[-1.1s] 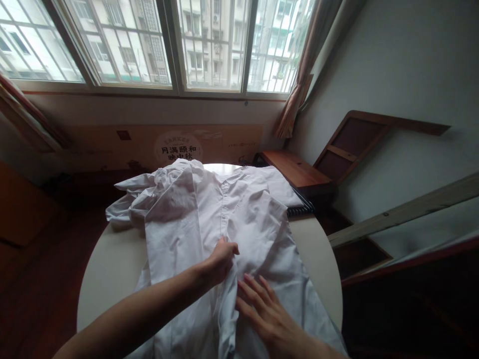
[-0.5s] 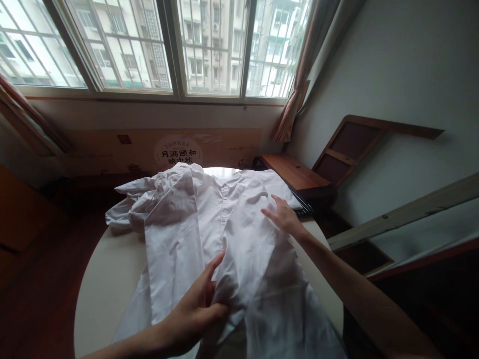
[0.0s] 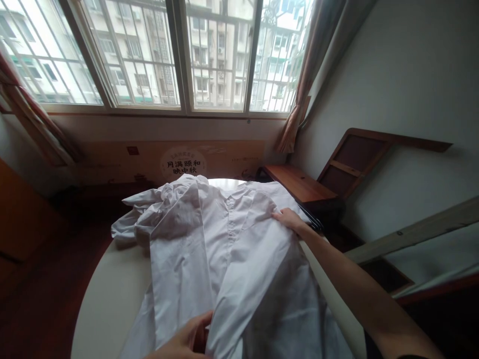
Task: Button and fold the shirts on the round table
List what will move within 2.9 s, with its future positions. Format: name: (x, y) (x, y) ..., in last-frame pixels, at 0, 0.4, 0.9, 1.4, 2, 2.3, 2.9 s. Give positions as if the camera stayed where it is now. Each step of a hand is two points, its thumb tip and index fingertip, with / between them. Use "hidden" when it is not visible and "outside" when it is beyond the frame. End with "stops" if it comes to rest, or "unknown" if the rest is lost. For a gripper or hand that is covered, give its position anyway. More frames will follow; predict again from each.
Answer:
white button-up shirt: (228, 267) (228, 277) (229, 280) (228, 276) (230, 278) (229, 279) (226, 265)
left hand: outside/(233, 301) (200, 285)/(206, 252) (170, 334)/(186, 327) outside (217, 309)/(220, 280) (222, 321)/(222, 286) outside/(236, 317)
right hand: (270, 213)/(276, 217) (245, 278)/(237, 237) (264, 277)/(254, 280) (259, 295)/(248, 272) (247, 230)/(241, 231) (254, 209)/(250, 211) (251, 209)/(258, 197)

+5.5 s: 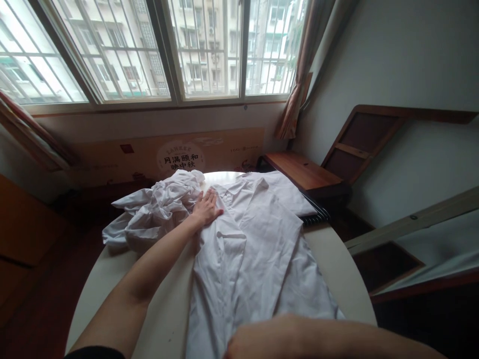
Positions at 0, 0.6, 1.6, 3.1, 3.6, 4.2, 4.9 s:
white button-up shirt: (251, 257) (245, 251) (244, 254) (249, 282) (253, 272) (251, 272) (238, 273)
left hand: (223, 210)/(217, 196) (224, 212)/(216, 197) (219, 199)/(218, 189) (219, 228)/(222, 218) (268, 250)/(269, 232) (289, 224)/(277, 210) (238, 215)/(242, 210)
right hand: outside (223, 189)/(224, 191) (221, 200)/(222, 191) (260, 305)/(250, 277) (291, 228)/(294, 227) (293, 272)/(293, 255) unknown

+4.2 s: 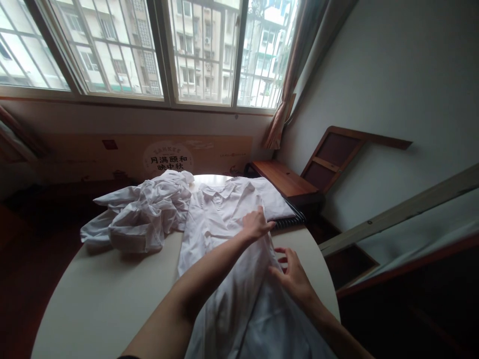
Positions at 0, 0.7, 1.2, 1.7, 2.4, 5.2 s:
white button-up shirt: (236, 267) (224, 269) (220, 258) (224, 252) stops
left hand: (271, 223)/(261, 211) (226, 214)/(230, 210) (214, 202)/(218, 198) (224, 187)/(223, 190) (235, 203)/(233, 195) unknown

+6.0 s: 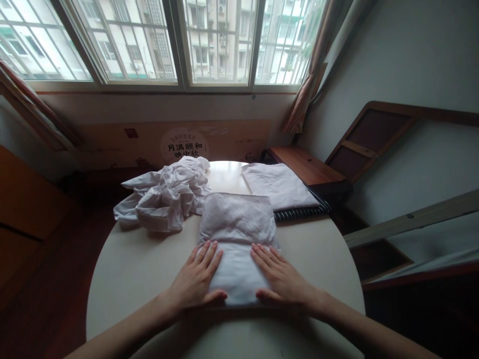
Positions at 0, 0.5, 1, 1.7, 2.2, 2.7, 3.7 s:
white button-up shirt: (237, 249) (239, 253) (238, 249) (242, 257) (270, 202) (280, 190) (285, 188)
left hand: (226, 290)/(223, 251) (230, 223)/(225, 204) (237, 263)/(238, 233) (215, 234)/(216, 234) (243, 188)/(238, 182) (261, 191)/(250, 179) (194, 178)/(190, 171)
right hand: (253, 287)/(248, 251) (242, 221)/(243, 204) (238, 266)/(237, 232) (267, 238)/(262, 235) (286, 183)/(284, 174) (298, 184)/(300, 182) (279, 188)/(279, 184)

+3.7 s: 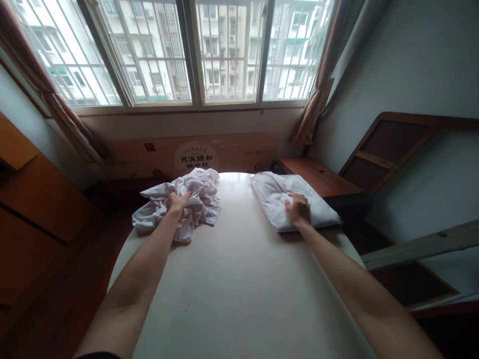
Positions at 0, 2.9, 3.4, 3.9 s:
white button-up shirt: (293, 199) (281, 185) stops
white button-up shirt: (174, 208) hidden hidden (228, 272)
white shirt: (204, 185) (195, 203) (178, 205) (176, 205)
left hand: (205, 188)/(202, 182) (195, 222)/(195, 217) (205, 207)/(200, 201) (199, 227)/(214, 236)

